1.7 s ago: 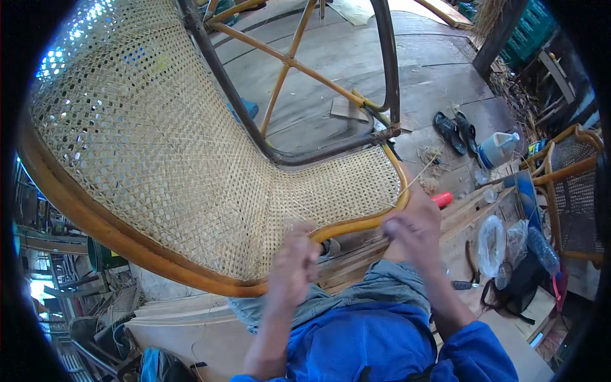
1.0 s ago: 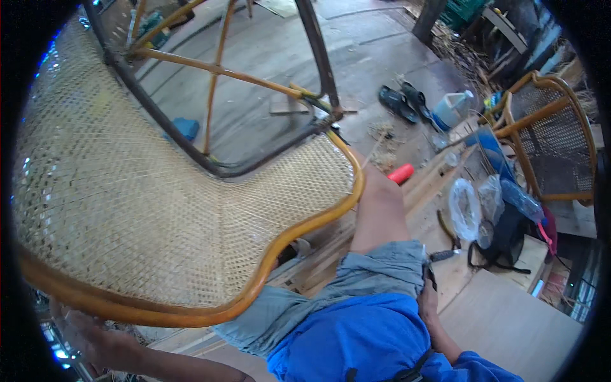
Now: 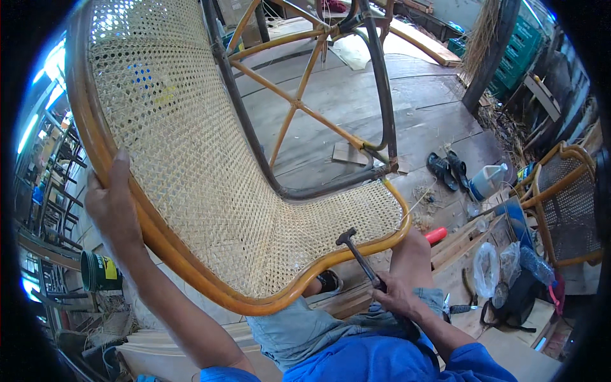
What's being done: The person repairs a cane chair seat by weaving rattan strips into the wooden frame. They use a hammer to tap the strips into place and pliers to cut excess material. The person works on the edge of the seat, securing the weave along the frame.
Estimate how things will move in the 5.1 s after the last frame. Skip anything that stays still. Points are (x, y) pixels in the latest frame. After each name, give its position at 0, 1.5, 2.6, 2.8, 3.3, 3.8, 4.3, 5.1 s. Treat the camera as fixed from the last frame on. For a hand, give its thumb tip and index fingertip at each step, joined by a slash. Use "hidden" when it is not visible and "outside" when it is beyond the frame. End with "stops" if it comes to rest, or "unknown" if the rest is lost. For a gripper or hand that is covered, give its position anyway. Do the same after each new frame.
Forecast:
cane chair with dark legs: (243, 177) (244, 183) (244, 190) (245, 192) (244, 192) (245, 194) stops
hammer with dark handle: (370, 274) (359, 276) (351, 280) (352, 281) (349, 282) (345, 283) stops
left hand: (120, 152)/(116, 157) (121, 148)/(112, 156) (124, 151)/(111, 158) (124, 147)/(110, 156) (123, 149)/(109, 158) (123, 151)/(109, 158) (121, 152)/(107, 161) (121, 152)/(104, 163)
right hand: (372, 293)/(374, 282) (360, 288)/(366, 283) (353, 293)/(359, 288) (355, 293)/(361, 287) (352, 296)/(358, 289) (347, 295)/(353, 289) (343, 299)/(349, 291) (342, 298)/(350, 293)

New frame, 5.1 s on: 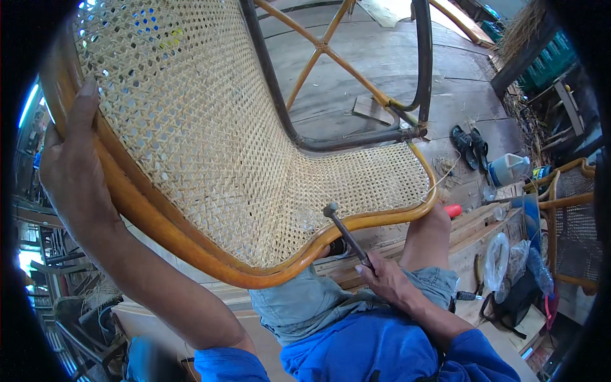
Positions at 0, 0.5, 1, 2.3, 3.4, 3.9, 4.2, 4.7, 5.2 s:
cane chair with dark legs: (260, 143) (257, 141) (258, 141) (259, 143) (257, 126) stops
hammer with dark handle: (361, 254) (360, 258) (359, 257) (349, 265) (433, 259) (454, 288) (449, 313) (460, 300) (460, 300)
left hand: (96, 88)/(82, 109) (90, 93)/(75, 109) (96, 89)/(79, 111) (96, 85)/(81, 105) (56, 181)/(44, 165) (343, 187)/(345, 186) (369, 197)/(372, 199) (426, 222)/(426, 221) (429, 220)/(428, 220)
right hand: (359, 269)/(366, 264) (359, 271)/(367, 265) (360, 271)/(368, 265) (350, 280)/(354, 275) (427, 271)/(429, 261) (450, 296)/(451, 299) (441, 326)/(447, 323) (439, 226)/(432, 222) (439, 211)/(435, 209)

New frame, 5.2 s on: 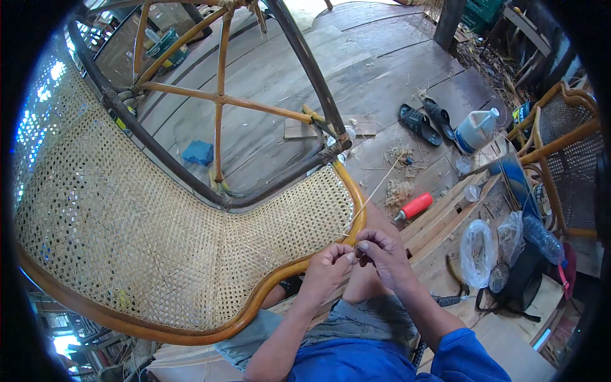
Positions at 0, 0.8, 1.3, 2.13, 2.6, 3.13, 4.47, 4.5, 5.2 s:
hammer with dark handle: (418, 353) (418, 353) (418, 353) (418, 353) (418, 353) (418, 353) (424, 325) (425, 327) (420, 276)
thin rattan strip: (380, 183) (383, 184) (369, 167) (365, 171) (370, 177) (381, 183) (382, 183) (382, 184) (369, 175)
left hand: (353, 256)/(355, 253) (360, 212)/(357, 213) (354, 211)/(354, 212) (355, 211)/(354, 212) (359, 206)/(356, 210) (362, 207)/(362, 206) (364, 212)/(363, 212) (363, 213)/(363, 212) (356, 215)/(355, 215)
right hand: (362, 244)/(358, 242) (378, 227)/(378, 223) (361, 226)/(359, 221) (356, 226)/(350, 225) (352, 226)/(349, 220) (358, 227)/(350, 220) (433, 296)/(437, 294) (434, 310)/(438, 309) (416, 292)/(417, 283)

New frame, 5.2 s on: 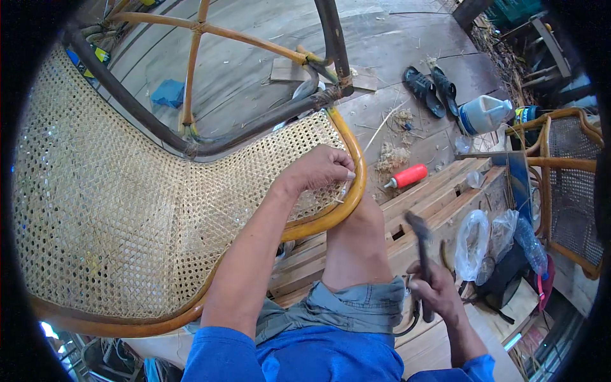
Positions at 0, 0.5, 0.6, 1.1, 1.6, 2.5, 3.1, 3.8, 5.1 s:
hammer with dark handle: (425, 267) (388, 225) (383, 228) (382, 224) (384, 223) (413, 292) (408, 296) stops
bunch of small rattan pegs: hidden hidden hidden hidden hidden (316, 171) (308, 178) (306, 177) (335, 163)
left hand: (352, 178)/(349, 178) (355, 178)/(351, 179) (357, 178)/(352, 179) (351, 176)/(350, 174) (354, 178)/(351, 177) (314, 134)/(336, 151) (259, 147)/(321, 141) (263, 151)/(319, 143) (326, 150)/(331, 149)
right hand: (413, 282)/(414, 270) (383, 234)/(397, 233) (379, 236)/(393, 234) (379, 233)/(394, 233) (382, 231)/(396, 232) (416, 287)/(419, 284) (323, 183)/(320, 174) (313, 176)/(313, 173) (333, 147)/(334, 144)

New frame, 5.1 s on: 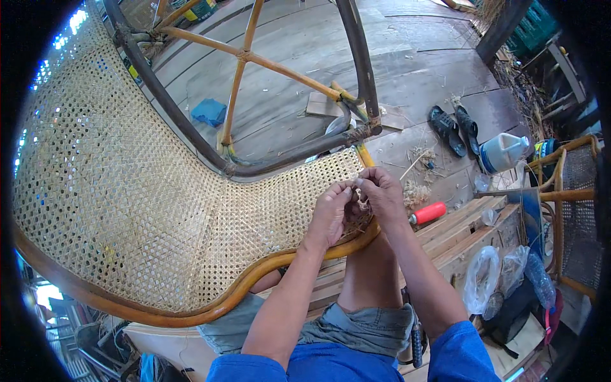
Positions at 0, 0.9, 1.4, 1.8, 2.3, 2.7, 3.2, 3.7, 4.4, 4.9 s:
cane chair with dark legs: (189, 170) (189, 170) (189, 170) (189, 170) (189, 170) (189, 170) (200, 175) (199, 175) (198, 182) (192, 195)
thin rattan strip: (413, 165) (406, 180) (399, 165) (391, 164) (388, 169) (389, 168) (401, 173) (399, 173) stops
left hand: (352, 184)/(356, 184) (383, 209)/(377, 212) (377, 205)/(375, 205) (375, 202)/(373, 203) (378, 197)/(376, 200) (378, 198)/(376, 200) (317, 220)/(317, 218) (313, 225)/(311, 222) (317, 225)/(315, 221) (323, 226)/(321, 223)
right hand: (358, 182)/(359, 180) (391, 215)/(389, 211) (378, 215)/(373, 210) (376, 215)/(370, 215) (375, 214)/(370, 216) (379, 214)/(374, 212) (378, 216)/(370, 214) (373, 213)/(370, 215) (378, 218)/(376, 210) (382, 218)/(377, 210)

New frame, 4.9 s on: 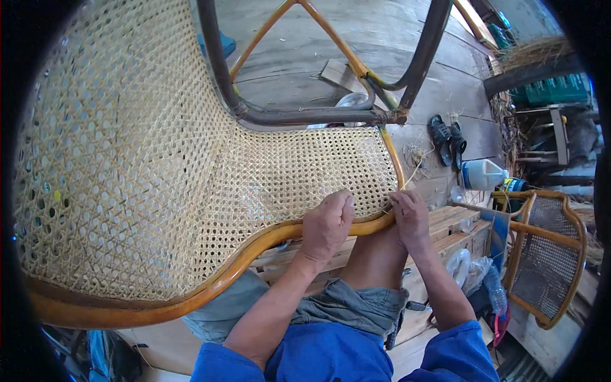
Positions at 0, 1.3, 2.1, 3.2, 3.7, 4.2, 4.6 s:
cane chair with dark legs: (210, 129) (215, 120) (217, 123) (249, 106) (249, 92) (238, 93) (233, 102)
hammer with dark handle: (396, 323) (396, 323) (396, 323) (396, 323) (405, 303) (458, 264) (441, 248)
left hand: (350, 200)/(348, 196) (349, 202)/(347, 196) (350, 203)/(348, 197) (384, 204)/(383, 197) (376, 203)/(377, 195) (381, 195)/(377, 195) (370, 179)/(372, 180)
right hand: (394, 203)/(393, 195) (395, 202)/(394, 195) (397, 207)/(394, 200) (416, 284)/(417, 281) (389, 314)/(394, 308) (436, 275)/(425, 273) (420, 262)/(419, 267)

